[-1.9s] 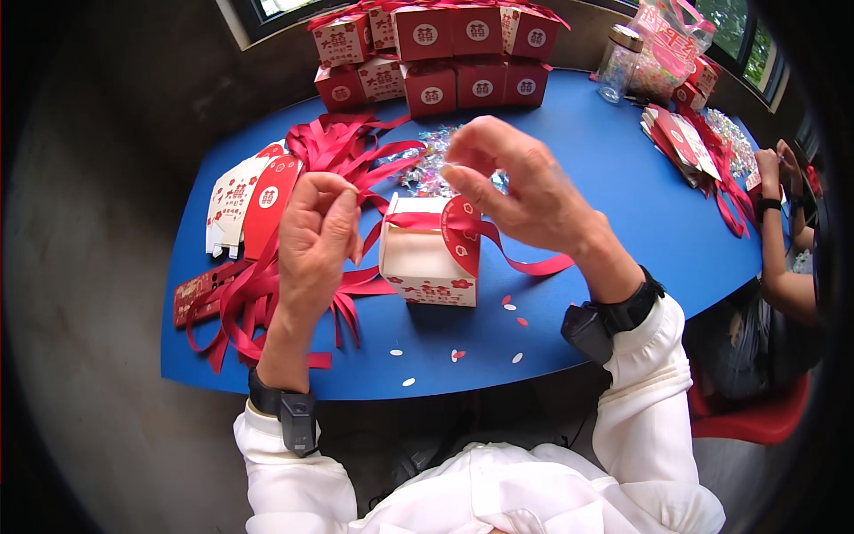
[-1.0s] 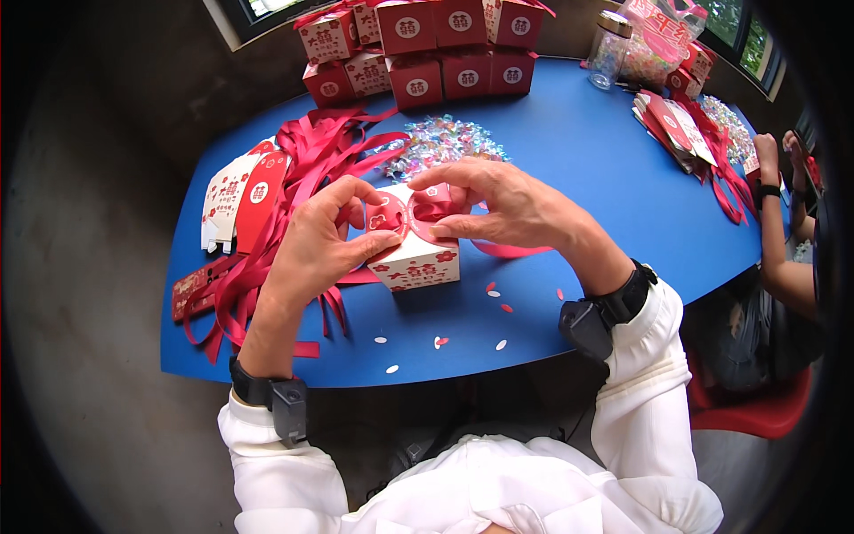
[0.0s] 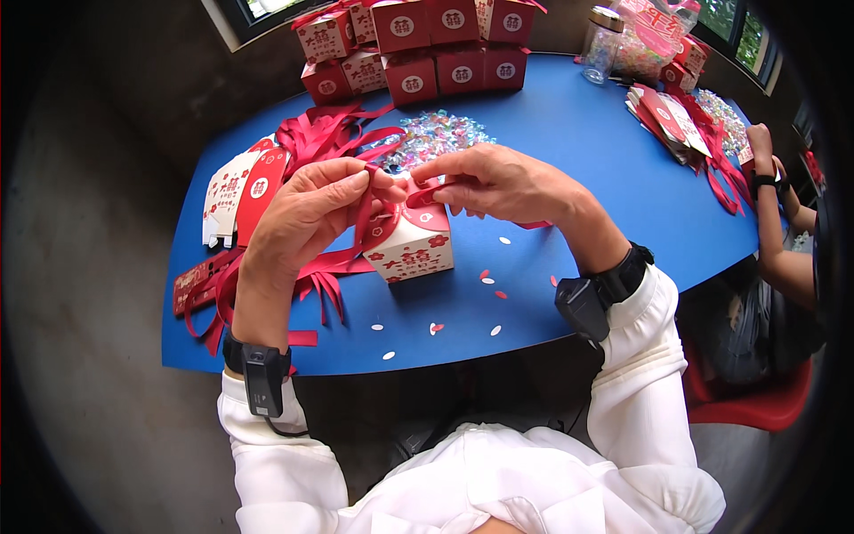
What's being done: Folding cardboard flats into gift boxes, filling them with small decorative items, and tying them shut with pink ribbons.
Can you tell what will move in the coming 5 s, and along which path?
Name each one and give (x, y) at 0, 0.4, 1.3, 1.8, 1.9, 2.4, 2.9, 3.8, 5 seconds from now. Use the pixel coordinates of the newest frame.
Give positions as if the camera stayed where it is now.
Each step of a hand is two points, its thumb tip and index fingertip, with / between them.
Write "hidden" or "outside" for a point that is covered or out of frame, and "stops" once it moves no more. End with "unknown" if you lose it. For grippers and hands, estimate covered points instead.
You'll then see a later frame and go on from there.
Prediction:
pink satin ribbon: (407, 198) (407, 185) (387, 190) (410, 170) (410, 169) (426, 177) (386, 190) (387, 181) (402, 191)
left hand: (355, 168)/(384, 168) (375, 186)/(397, 157) (360, 167)/(367, 170) (391, 164)/(397, 162) (392, 171)/(396, 162) (422, 195)/(405, 186) (408, 184)/(389, 178) (395, 183)/(379, 179) (396, 188)/(396, 179)
right hand: (429, 195)/(415, 182) (428, 164)/(402, 154) (413, 193)/(382, 133) (411, 169)/(408, 166) (420, 158)/(414, 165) (430, 152)/(412, 159) (493, 85)/(472, 83) (438, 148)/(426, 137) (413, 189)/(398, 180)

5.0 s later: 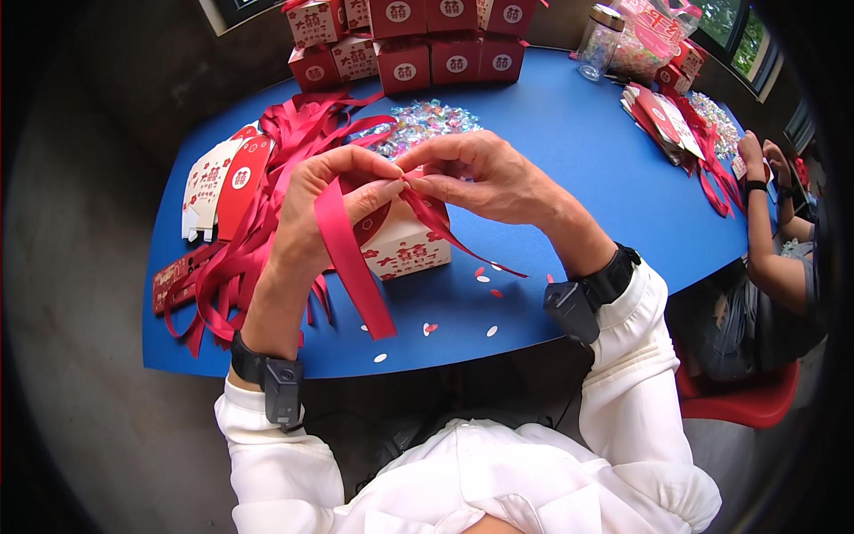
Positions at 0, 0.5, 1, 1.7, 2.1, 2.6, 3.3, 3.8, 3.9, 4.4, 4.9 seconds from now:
red and white gift box: (404, 234) (408, 236) (403, 238) (391, 250) (415, 234) (416, 231) (411, 229) (412, 227) (412, 227) stops
pink satin ribbon: (400, 184) (392, 186) (399, 190) (413, 192) (440, 153) (440, 115) (437, 102) (445, 98) (445, 98) (379, 127) (390, 142)
left hand: (394, 181)/(393, 171) (392, 185)/(405, 154) (383, 155)/(403, 145) (386, 165)/(401, 152) (417, 190)/(414, 172) (410, 197)/(403, 181) (407, 194)/(399, 179) (404, 195)/(400, 180) (403, 195)/(401, 182) (403, 190)/(403, 183) (399, 184)/(404, 184)
right hand: (411, 183)/(394, 172) (412, 175)/(411, 171) (414, 176)/(413, 175) (379, 205)/(361, 151) (440, 103)/(420, 108) (443, 24)/(421, 67) outside/(418, 28) outside/(429, 13) outside/(432, 14) (429, 93)/(377, 57) (385, 169)/(371, 157)

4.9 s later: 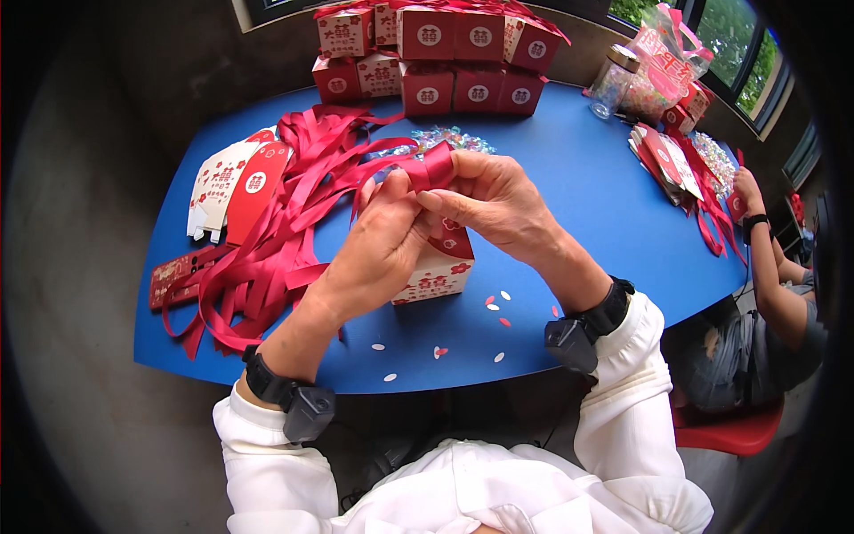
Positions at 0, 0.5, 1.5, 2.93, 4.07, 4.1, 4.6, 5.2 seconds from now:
red and white gift box: (436, 259) (433, 254) (426, 260) (436, 259) (418, 250) (419, 249) (425, 250) (436, 257)
pink satin ribbon: (427, 170) (420, 147) (424, 201) (431, 203) (418, 220) (418, 220) (424, 222) (435, 226)
left hand: (431, 211)/(433, 211) (418, 189)/(424, 173) (412, 189)/(426, 206) (409, 209)/(423, 195) (360, 226)/(385, 218) (356, 227)/(381, 217) (412, 245)/(382, 224) (406, 228)/(398, 251)
right hand: (423, 196)/(408, 183) (449, 155)/(425, 163) (438, 202)/(436, 201) (453, 202)/(442, 211) (482, 194)/(508, 210) (479, 194)/(502, 209) (444, 205)/(441, 175) (452, 204)/(454, 200)

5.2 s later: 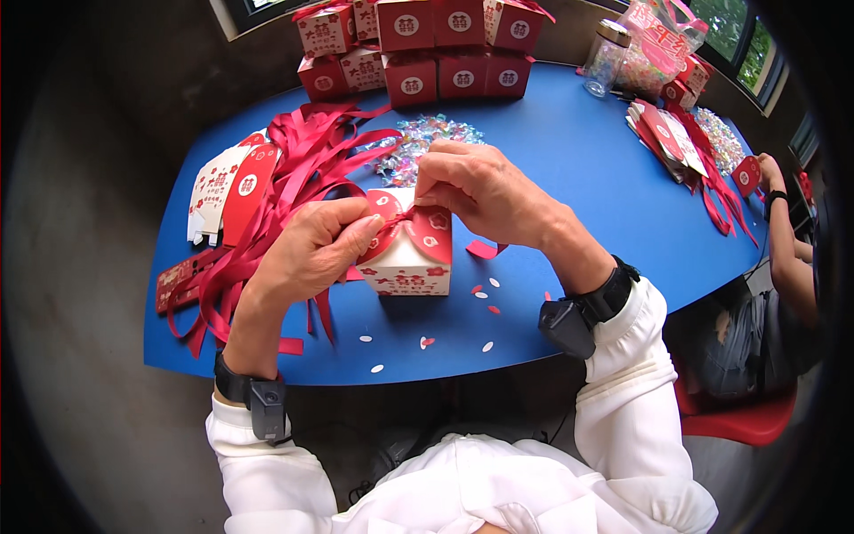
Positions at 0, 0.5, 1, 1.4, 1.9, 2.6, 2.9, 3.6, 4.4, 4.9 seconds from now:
red and white gift box: (408, 247) (407, 246) (406, 246) (406, 248) (413, 258) (414, 261) (416, 266) stops
left hand: (375, 220)/(371, 243) (386, 220)/(366, 233) (388, 220)/(370, 231) (390, 221)/(376, 228) (347, 197)/(387, 215) (383, 231)/(403, 198) (380, 234)/(400, 206) (388, 228)/(398, 220) (389, 228)/(391, 212) (390, 236)/(385, 219)
right hand: (422, 192)/(423, 188) (452, 199)/(474, 190) (468, 218)/(461, 212) (394, 196)/(387, 190) (399, 231)/(428, 223) (394, 235)/(425, 221) (393, 247)/(426, 223) (409, 238)/(422, 224) (407, 229)/(421, 223) (409, 237)/(413, 221)

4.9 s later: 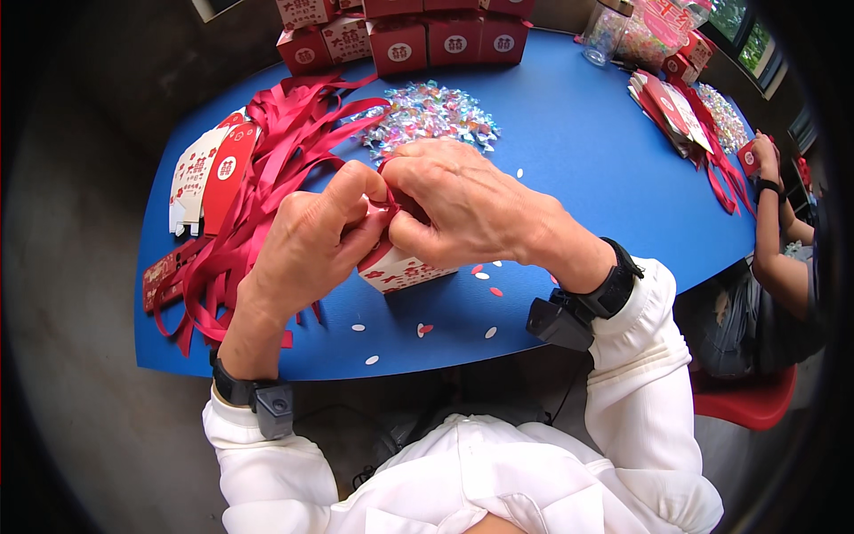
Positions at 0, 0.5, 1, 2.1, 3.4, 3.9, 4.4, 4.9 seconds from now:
red and white gift box: (406, 254) (398, 240) (398, 237) (405, 221) (392, 225) (388, 228) (378, 226) (356, 150)
pink satin ribbon: (391, 204) (391, 207) (386, 211) (399, 206) (384, 206) (380, 203) (371, 202) (351, 110)
left hand: (378, 216)/(372, 197) (372, 218)/(368, 214) (360, 224)/(351, 223) (355, 216)/(344, 225) (319, 230)/(310, 233) (317, 228)/(314, 213) (327, 186)/(339, 184) (271, 135)/(309, 143)
right hand: (401, 216)/(404, 198) (403, 210)/(410, 200) (409, 204)/(410, 196) (444, 205)/(483, 209) (448, 187)/(476, 198) (428, 214)/(465, 202) (431, 277)/(385, 130) (385, 174)/(378, 76)

